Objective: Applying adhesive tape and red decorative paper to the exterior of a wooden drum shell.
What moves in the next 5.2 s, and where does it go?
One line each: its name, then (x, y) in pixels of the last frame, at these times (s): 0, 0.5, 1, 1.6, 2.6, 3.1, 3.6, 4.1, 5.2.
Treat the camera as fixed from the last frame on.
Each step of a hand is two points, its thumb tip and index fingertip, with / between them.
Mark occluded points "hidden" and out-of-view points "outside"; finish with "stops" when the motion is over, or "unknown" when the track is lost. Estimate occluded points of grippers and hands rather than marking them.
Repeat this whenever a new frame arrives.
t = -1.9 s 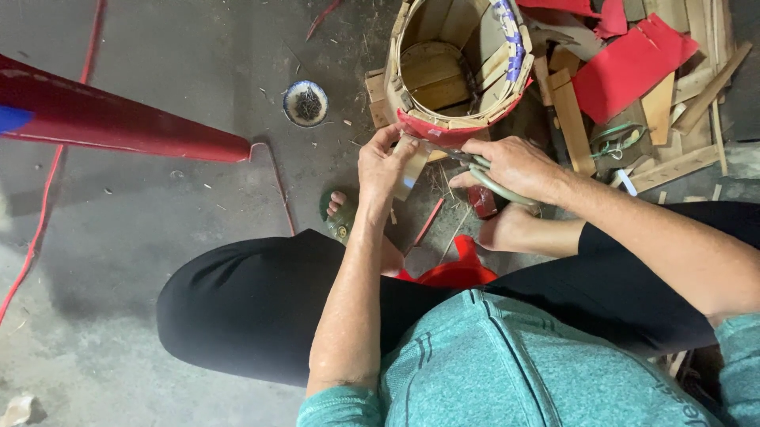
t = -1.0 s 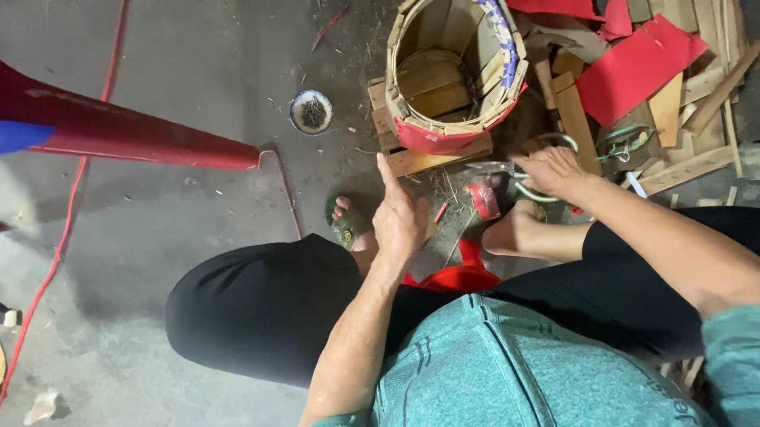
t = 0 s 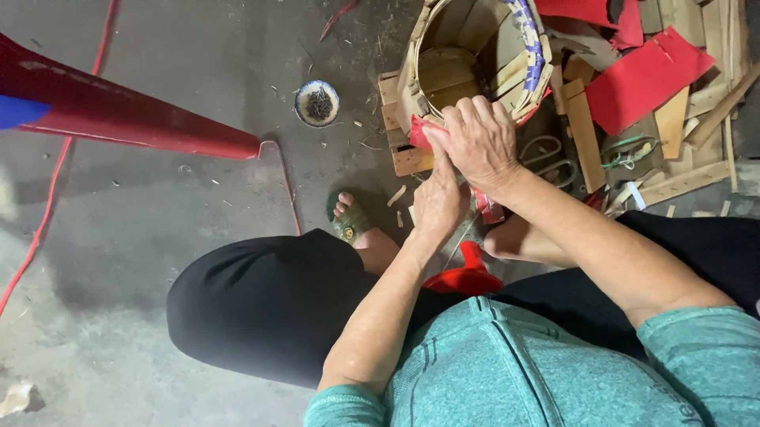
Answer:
wooden drum shell: (475, 65) (471, 68) (459, 64) (521, 79) stops
large red paper sheet: (574, 11) (574, 11) (574, 11) (574, 11) (574, 11) (574, 11) (574, 11) outside (648, 39)
roll of clear adhesive tape: hidden (400, 216) (428, 221) (499, 233) (334, 145) (324, 175) (335, 186) (386, 216) (386, 216)
left hand: (456, 189)/(427, 136) (441, 189)/(417, 137) (411, 199)/(376, 151) (450, 172)/(393, 113) (344, 143)/(308, 117) (343, 175)/(322, 145) (355, 147)/(307, 129) (481, 48)/outside (584, 76)/(569, 74)
right hand: (430, 127)/(450, 114) (447, 123)/(443, 97) (427, 131)/(440, 117) (575, 173)/(555, 162) (625, 87)/(615, 73) (581, 89)/(588, 82) (593, 40)/(591, 53) outside outside

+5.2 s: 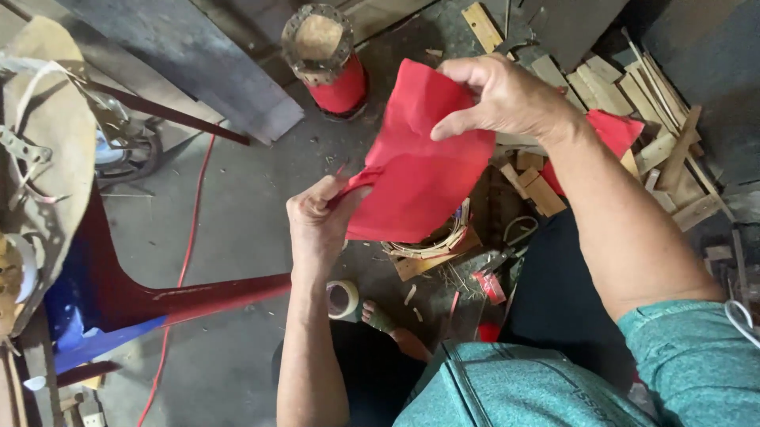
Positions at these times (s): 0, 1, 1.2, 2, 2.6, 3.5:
large red paper sheet: (418, 157) (384, 121) (387, 104) (385, 98) (394, 144) (378, 137)
left hand: (366, 192)/(353, 196) (286, 181)/(272, 182) (301, 205)/(305, 206) (322, 180)/(322, 168) (338, 200)/(342, 181) (313, 175)/(313, 170)
right hand: (440, 142)/(426, 102) (461, 65)/(455, 48) (482, 60)/(499, 68) (477, 31)/(467, 38) (452, 123)/(441, 117) (437, 124)/(443, 119)

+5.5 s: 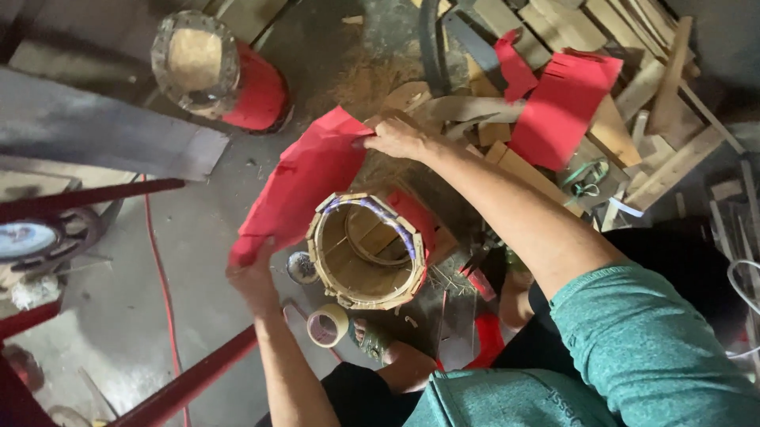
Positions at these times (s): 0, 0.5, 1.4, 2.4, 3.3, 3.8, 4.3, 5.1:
wooden drum shell: (370, 249) (370, 249) (305, 248) (346, 240) (327, 240) (325, 242) (338, 225) (274, 255)
large red paper sheet: (299, 184) (313, 173) (299, 190) (307, 189) (314, 182) (317, 197) (339, 207) (318, 206)
left hand: (277, 242)/(258, 238) (316, 273)/(318, 276) (305, 271)/(301, 254) (331, 259)/(306, 243) (326, 253)/(328, 236) (335, 245)/(342, 232) (341, 231)/(341, 234) (297, 256)/(291, 248)
right hand: (362, 147)/(363, 136) (360, 155)/(369, 144) (357, 167)/(355, 165) (332, 161)/(335, 169) (376, 183)/(388, 143) (381, 184)/(379, 163) (400, 170)/(386, 149) (387, 176)/(380, 159)

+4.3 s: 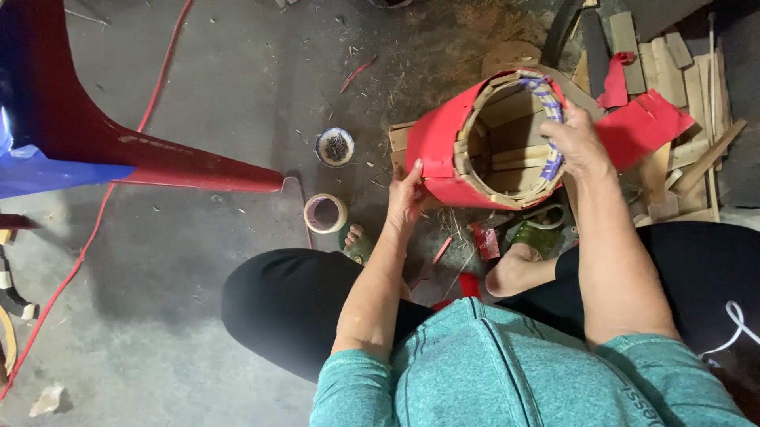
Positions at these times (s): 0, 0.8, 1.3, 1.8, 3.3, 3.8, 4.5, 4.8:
wooden drum shell: (493, 140) (480, 125) (511, 125) (487, 146) (478, 154) (501, 144) (490, 170) (499, 175)
large red paper sheet: (439, 133) (462, 113) (507, 125) (485, 146) (458, 241) (494, 190) (492, 208) (491, 213)
left hand: (419, 157)/(401, 162) (411, 146)/(400, 136) (441, 178)/(431, 154) (424, 175)/(416, 174) (421, 199)/(420, 177) (439, 114)/(449, 127) (428, 168)/(436, 157) (415, 166)/(440, 161)
right hand: (541, 134)/(541, 107) (545, 129)/(548, 109) (542, 122)/(540, 105) (529, 115)/(522, 99) (499, 284)/(500, 288) (533, 158)/(523, 163) (509, 166)/(516, 170) (506, 164)/(511, 166)

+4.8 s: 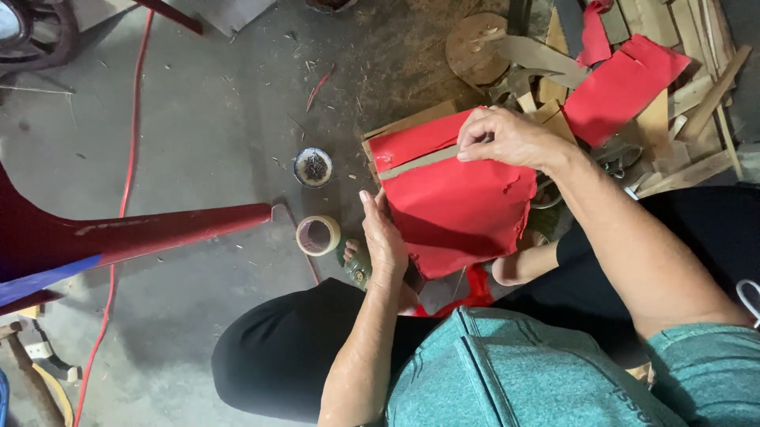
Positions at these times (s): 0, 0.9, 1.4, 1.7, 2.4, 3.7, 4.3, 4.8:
large red paper sheet: (458, 213) (456, 210) (460, 220) (458, 224) (458, 222) (461, 219) (457, 220) (446, 226)
left hand: (361, 193)/(392, 175) (394, 194)/(396, 198) (409, 213)/(385, 212) (398, 212)/(394, 216) (394, 212)/(365, 209) (389, 211)/(382, 217) (392, 207)/(383, 217) (386, 205)/(380, 211)
right hand: (462, 160)/(468, 160) (500, 149)/(509, 140) (500, 181)/(511, 175) (504, 189)/(516, 186) (509, 177)/(516, 181) (507, 170)/(512, 175) (434, 212)/(427, 178) (439, 192)/(444, 169)

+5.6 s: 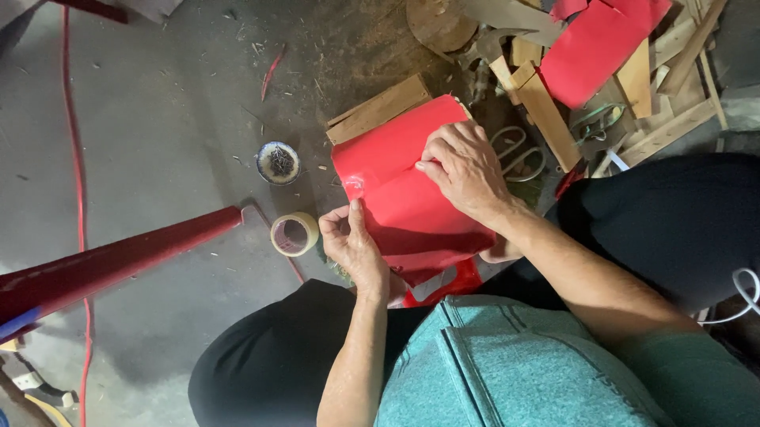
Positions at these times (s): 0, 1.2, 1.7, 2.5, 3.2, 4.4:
large red paper sheet: (422, 217) (432, 207) (437, 201) (440, 199) (436, 218) (441, 200)
left hand: (355, 201)/(350, 209) (375, 195)/(355, 188) (379, 193)/(359, 187) (382, 191)/(362, 188) stops
right hand: (419, 163)/(428, 162) (397, 214)/(398, 161) (490, 162)/(504, 144) (494, 159)/(501, 150) (483, 201)/(489, 203) (502, 166)/(502, 162)

